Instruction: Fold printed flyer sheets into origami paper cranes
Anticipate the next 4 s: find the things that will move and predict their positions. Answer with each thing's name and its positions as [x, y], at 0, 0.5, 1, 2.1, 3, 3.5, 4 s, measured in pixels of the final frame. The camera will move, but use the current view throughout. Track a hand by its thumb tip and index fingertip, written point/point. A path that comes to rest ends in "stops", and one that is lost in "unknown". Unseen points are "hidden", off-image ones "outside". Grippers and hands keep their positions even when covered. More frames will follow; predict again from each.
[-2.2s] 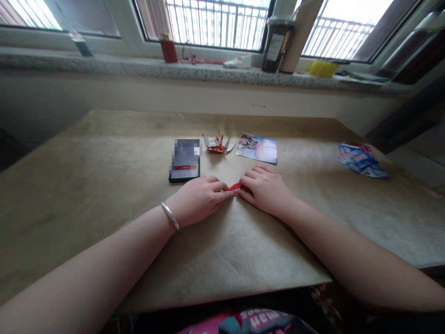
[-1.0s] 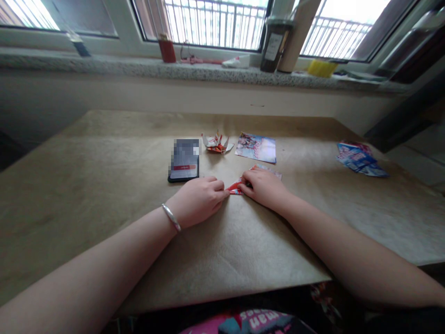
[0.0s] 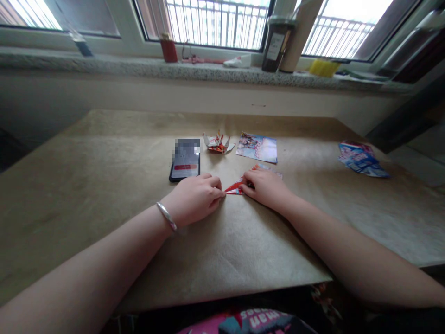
red and blue printed flyer sheet: [241, 185] [242, 184] [241, 181] [245, 175] [244, 175] [242, 179] [238, 177]
left hand: [221, 198]/[221, 201] [223, 196]/[229, 194] [224, 201]/[234, 195] [223, 199]/[225, 200] stops
right hand: [242, 186]/[246, 187] [242, 185]/[246, 187] [239, 191]/[238, 191] [236, 196]/[228, 197] [239, 193]/[236, 195] [246, 191]/[241, 194] [238, 197]/[233, 198]

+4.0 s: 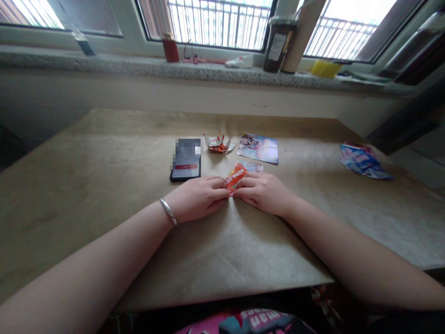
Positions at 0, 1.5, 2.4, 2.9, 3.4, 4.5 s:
left hand: [224, 200]/[227, 200] [222, 198]/[227, 200] [212, 203]/[212, 208] [210, 203]/[208, 208] [210, 201]/[212, 206] [217, 199]/[215, 201]
right hand: [238, 196]/[234, 198] [261, 189]/[257, 195] [270, 188]/[265, 194] [272, 188]/[267, 194] [274, 188]/[268, 193] [257, 185]/[257, 180]

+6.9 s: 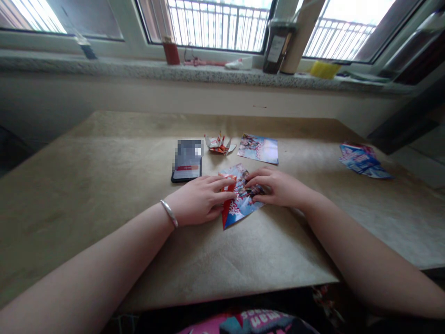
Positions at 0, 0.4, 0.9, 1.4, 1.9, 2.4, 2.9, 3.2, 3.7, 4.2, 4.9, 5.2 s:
red and blue printed flyer sheet: [238, 196] [239, 195] [237, 194] [236, 191] [235, 191] [236, 183] [237, 176] stops
left hand: [224, 208]/[237, 197] [225, 204]/[231, 194] [222, 201]/[224, 195] [220, 203]/[230, 192] [219, 202]/[230, 191] [222, 201]/[228, 191] [216, 183]/[221, 169] [220, 191]/[227, 177] [230, 211]/[238, 187] [224, 197]/[220, 191] [215, 184]/[211, 180] [216, 184]/[221, 168]
right hand: [253, 200]/[247, 191] [253, 201]/[245, 192] [255, 201]/[244, 198] [252, 214]/[241, 199] [253, 208]/[243, 202] [253, 195]/[249, 198] [256, 184]/[258, 187] [256, 182]/[254, 180] [250, 188]/[241, 187] [255, 191]/[252, 194] [254, 189]/[253, 176] [256, 187]/[252, 177]

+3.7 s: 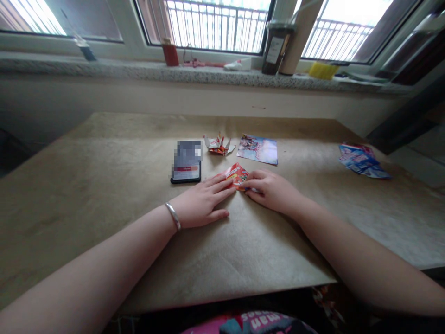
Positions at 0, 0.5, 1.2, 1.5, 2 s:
left hand: [228, 213]/[237, 188] [222, 199]/[218, 193] [213, 186]/[210, 181] [214, 186]/[219, 170] [222, 193]/[224, 193]
right hand: [249, 190]/[240, 188] [254, 193]/[250, 195] [253, 190]/[252, 177] [254, 188]/[250, 178] [257, 190]/[255, 191]

